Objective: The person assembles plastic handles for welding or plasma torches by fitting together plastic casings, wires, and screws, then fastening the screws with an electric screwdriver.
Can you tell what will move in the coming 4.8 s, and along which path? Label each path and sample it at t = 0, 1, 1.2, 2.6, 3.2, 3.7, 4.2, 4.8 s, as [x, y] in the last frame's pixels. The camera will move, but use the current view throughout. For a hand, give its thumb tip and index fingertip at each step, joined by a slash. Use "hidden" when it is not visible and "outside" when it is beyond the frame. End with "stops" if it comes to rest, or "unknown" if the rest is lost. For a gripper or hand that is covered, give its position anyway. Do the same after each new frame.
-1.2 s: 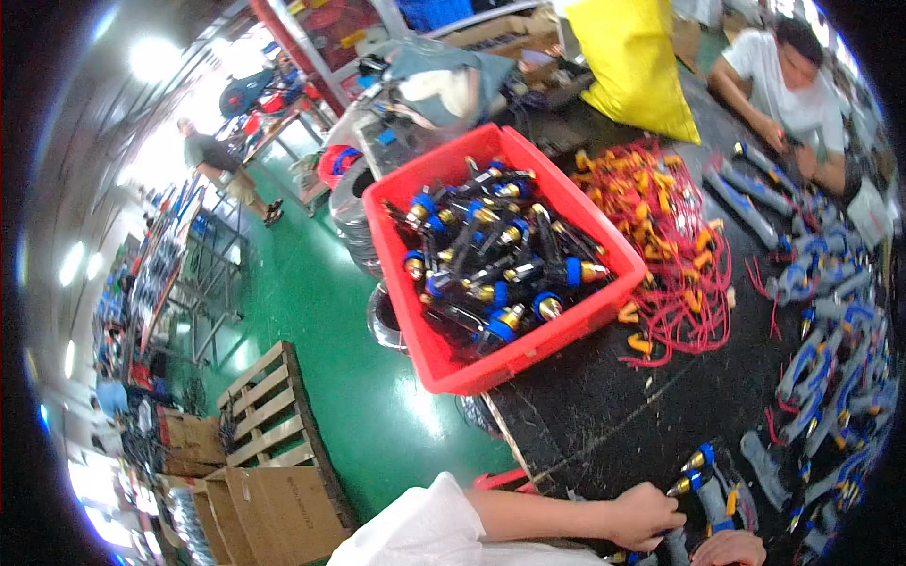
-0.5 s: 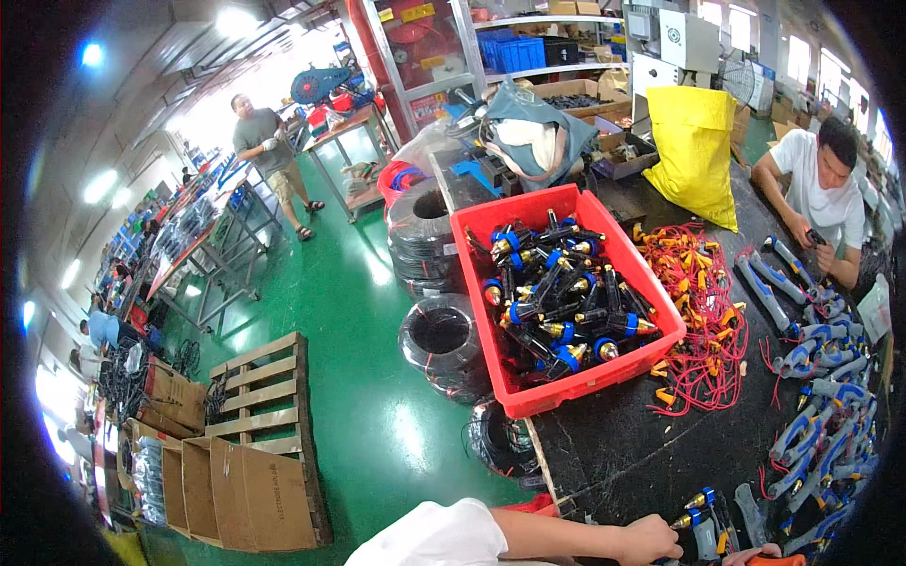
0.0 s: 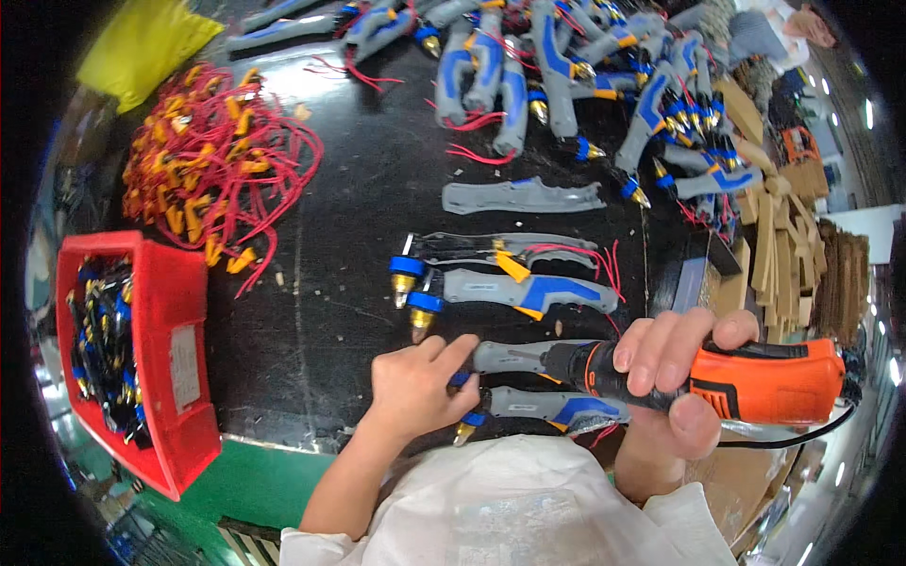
orange and black electric screwdriver: [708, 379] [599, 453] [623, 354] [668, 422] [669, 392] [678, 392] [709, 349] [703, 351]
gray and blue torch handle: [527, 358] [526, 400] [523, 359] [517, 364] [538, 341] [541, 321] [574, 311] [543, 261]
left hand: [469, 379]/[472, 342] [493, 364]/[486, 338] [500, 362]/[490, 335] [474, 366]/[483, 334] [472, 341]/[480, 319] [471, 327]/[479, 298] [494, 309]/[502, 290] [512, 293]/[518, 272]
right hand: [682, 409]/[726, 309] [531, 451]/[538, 431] [586, 345]/[586, 324] [604, 429]/[615, 412] [631, 404]/[653, 370] [644, 408]/[662, 374] [679, 342]/[686, 331] [638, 246]/[636, 248]

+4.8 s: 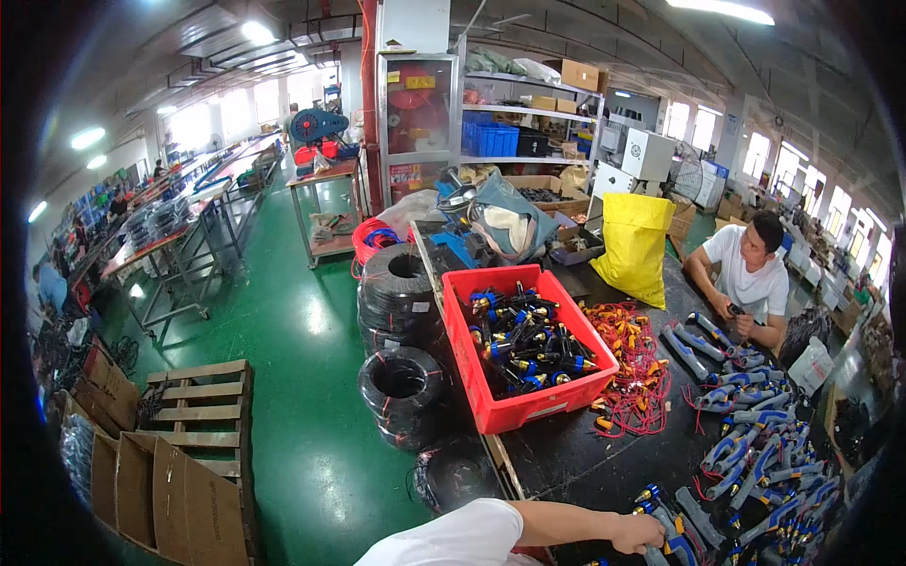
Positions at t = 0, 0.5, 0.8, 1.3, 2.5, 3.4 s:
gray and blue torch handle: [654, 558] outside outside outside outside outside
left hand: [640, 555]/[653, 549] outside outside/[619, 562] outside stops

